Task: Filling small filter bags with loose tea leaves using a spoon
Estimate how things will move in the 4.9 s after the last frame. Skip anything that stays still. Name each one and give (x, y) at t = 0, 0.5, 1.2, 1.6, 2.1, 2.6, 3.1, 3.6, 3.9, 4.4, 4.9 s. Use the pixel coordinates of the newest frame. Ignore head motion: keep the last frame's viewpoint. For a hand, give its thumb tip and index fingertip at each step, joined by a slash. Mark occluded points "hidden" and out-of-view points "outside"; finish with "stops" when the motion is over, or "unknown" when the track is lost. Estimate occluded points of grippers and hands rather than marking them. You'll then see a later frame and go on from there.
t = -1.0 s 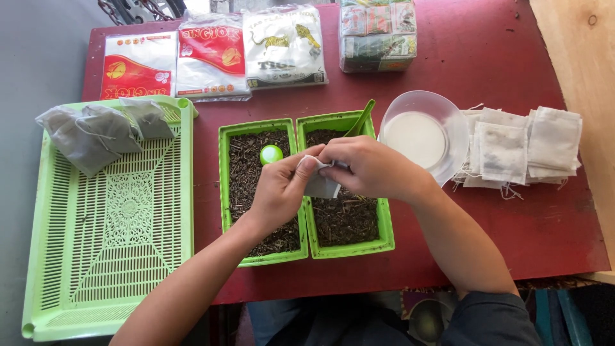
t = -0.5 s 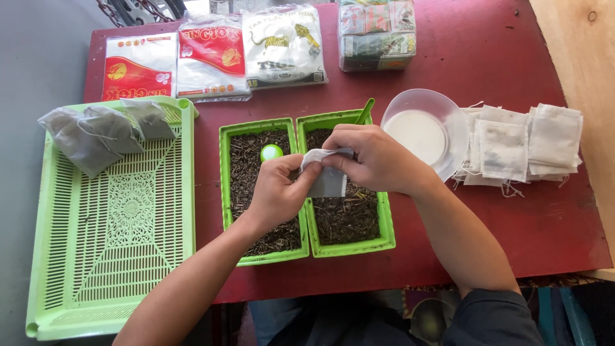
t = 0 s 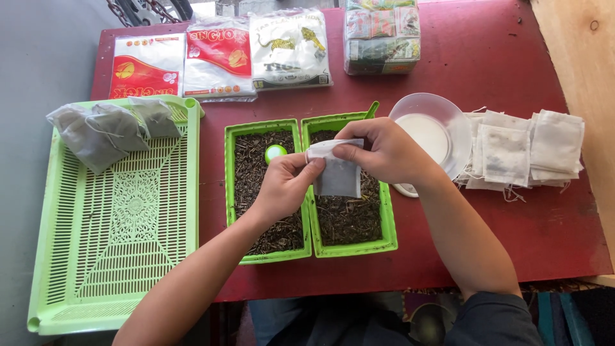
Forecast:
small filled white filter bag: (336, 170) (329, 175) (332, 171) (337, 166) (335, 181) (349, 171) (348, 158) (380, 154) (447, 147) (427, 142) (423, 138)
left hand: (322, 158)/(329, 170) (322, 158)/(324, 161) (300, 150)/(319, 166) (295, 144)/(320, 152) (303, 153)/(319, 166) (302, 147)/(313, 175) (295, 144)/(303, 176) (371, 140)/(375, 147) (437, 139)/(435, 140) (416, 136)/(412, 129) (406, 125)/(400, 124)
right hand: (333, 149)/(334, 153) (325, 154)/(327, 157) (329, 144)/(326, 147) (337, 143)/(335, 144) (318, 163)/(316, 156) (339, 161)/(339, 160) (343, 153)/(341, 155) (381, 126)/(379, 123) (452, 125)/(448, 123) (429, 120)/(424, 116) (419, 114)/(420, 114)

